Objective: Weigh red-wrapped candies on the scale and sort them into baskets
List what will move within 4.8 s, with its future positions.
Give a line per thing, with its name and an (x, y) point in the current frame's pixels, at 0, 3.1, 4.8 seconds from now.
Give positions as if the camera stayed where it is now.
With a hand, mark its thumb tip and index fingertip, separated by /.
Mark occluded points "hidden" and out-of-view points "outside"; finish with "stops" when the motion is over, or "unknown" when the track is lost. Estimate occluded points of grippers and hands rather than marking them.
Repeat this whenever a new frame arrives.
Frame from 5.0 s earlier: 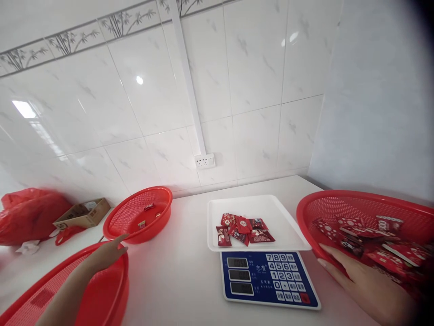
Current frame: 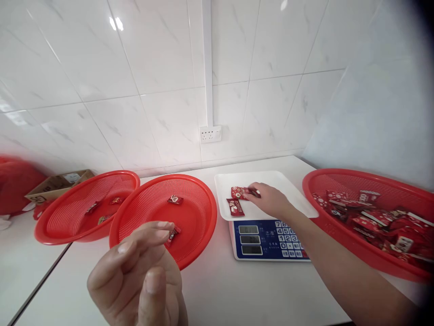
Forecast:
bunch of red and dark wrapped candies: (244, 196) (190, 225) (190, 225)
left hand: (167, 257)/(132, 230) (255, 218)/(244, 204) (235, 225)/(239, 212)
right hand: (241, 193)/(243, 193) (364, 210)/(364, 206) (338, 206)/(335, 195)

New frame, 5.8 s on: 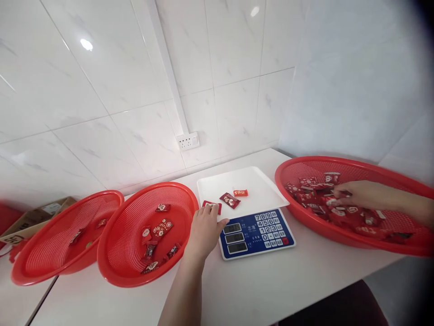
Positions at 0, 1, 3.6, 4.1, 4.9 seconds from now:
red candy with white label: (212, 207) (220, 203) stops
left hand: (226, 218)/(220, 207) (170, 222)/(159, 196) (175, 226)/(166, 208) (171, 234)/(164, 214) (175, 234)/(168, 213)

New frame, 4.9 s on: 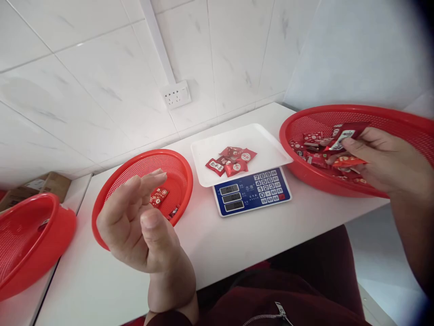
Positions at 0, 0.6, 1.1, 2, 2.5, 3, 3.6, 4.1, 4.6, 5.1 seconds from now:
left hand: (152, 208)/(137, 180) (156, 206)/(139, 177) (147, 207)/(136, 179) (169, 197)/(158, 171) (160, 199)/(145, 174) (164, 193)/(153, 171) (165, 197)/(156, 171) (172, 195)/(163, 169) (166, 196)/(159, 170) (177, 192)/(171, 168)

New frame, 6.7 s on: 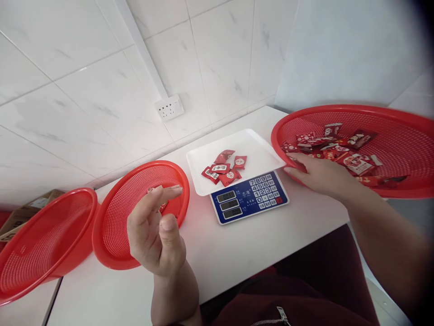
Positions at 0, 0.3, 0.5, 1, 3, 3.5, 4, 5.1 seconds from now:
large red mesh basket: (140, 214) (140, 214) (140, 214) (140, 214) hidden hidden (9, 309) (9, 309)
small red mesh basket: (46, 244) (46, 244) (46, 244) (46, 244) (46, 244) hidden hidden (135, 195)
right hand: (287, 165)/(289, 153) (287, 166)/(290, 154) (286, 166)/(289, 154) (286, 165)/(289, 154) (290, 171)/(282, 160) (288, 170)/(284, 160) stops

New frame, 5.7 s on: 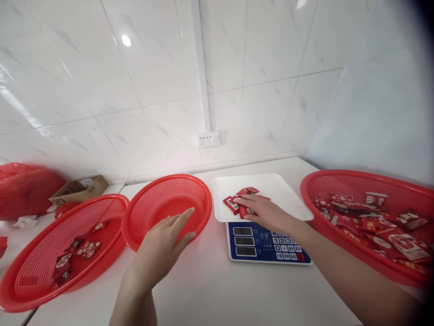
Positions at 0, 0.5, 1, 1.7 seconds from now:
bunch of red wrapped candies: (245, 201) (244, 194) (246, 203) (237, 186)
left hand: (189, 231)/(192, 210) (163, 223)/(164, 211) (146, 238)/(146, 226) (169, 235)/(172, 225)
right hand: (246, 213)/(235, 201) (240, 191)/(235, 186) (220, 198)/(226, 182) (235, 188)/(237, 193)

